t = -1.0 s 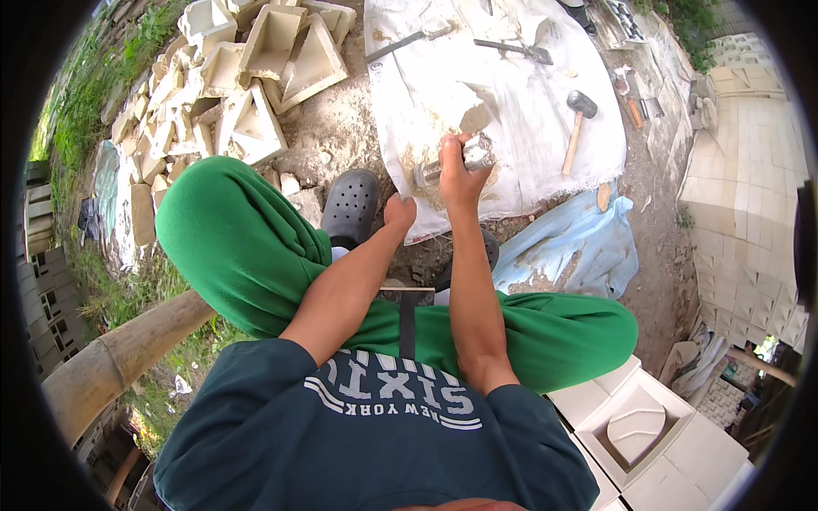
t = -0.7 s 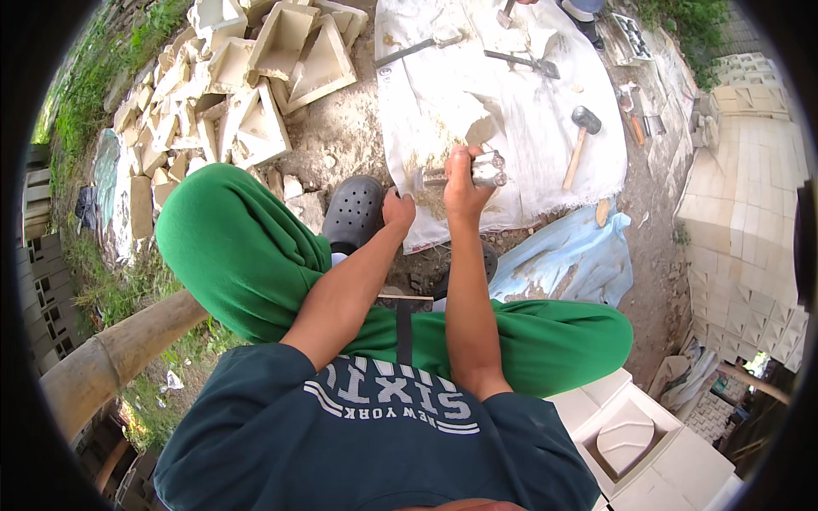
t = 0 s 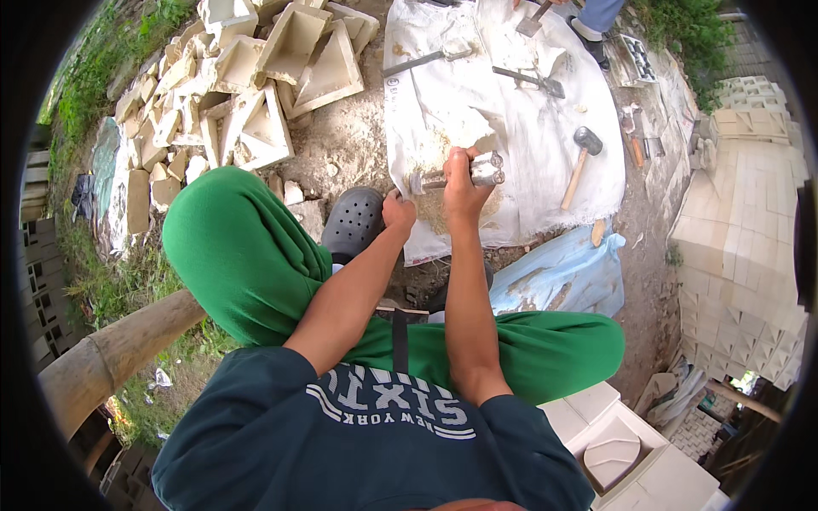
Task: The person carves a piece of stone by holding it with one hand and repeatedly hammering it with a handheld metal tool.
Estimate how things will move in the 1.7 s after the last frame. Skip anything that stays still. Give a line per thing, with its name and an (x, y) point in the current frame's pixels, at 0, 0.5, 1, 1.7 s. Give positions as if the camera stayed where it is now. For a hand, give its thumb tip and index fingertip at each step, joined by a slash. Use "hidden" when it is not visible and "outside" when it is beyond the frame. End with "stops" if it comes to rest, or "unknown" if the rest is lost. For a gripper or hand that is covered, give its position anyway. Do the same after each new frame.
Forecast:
heavy metal hammering tool: (465, 171) (458, 158) (452, 143) (481, 150)
right hand: (456, 153)/(453, 167) (446, 139)/(448, 159) (434, 127)/(438, 147) (476, 122)/(479, 148)

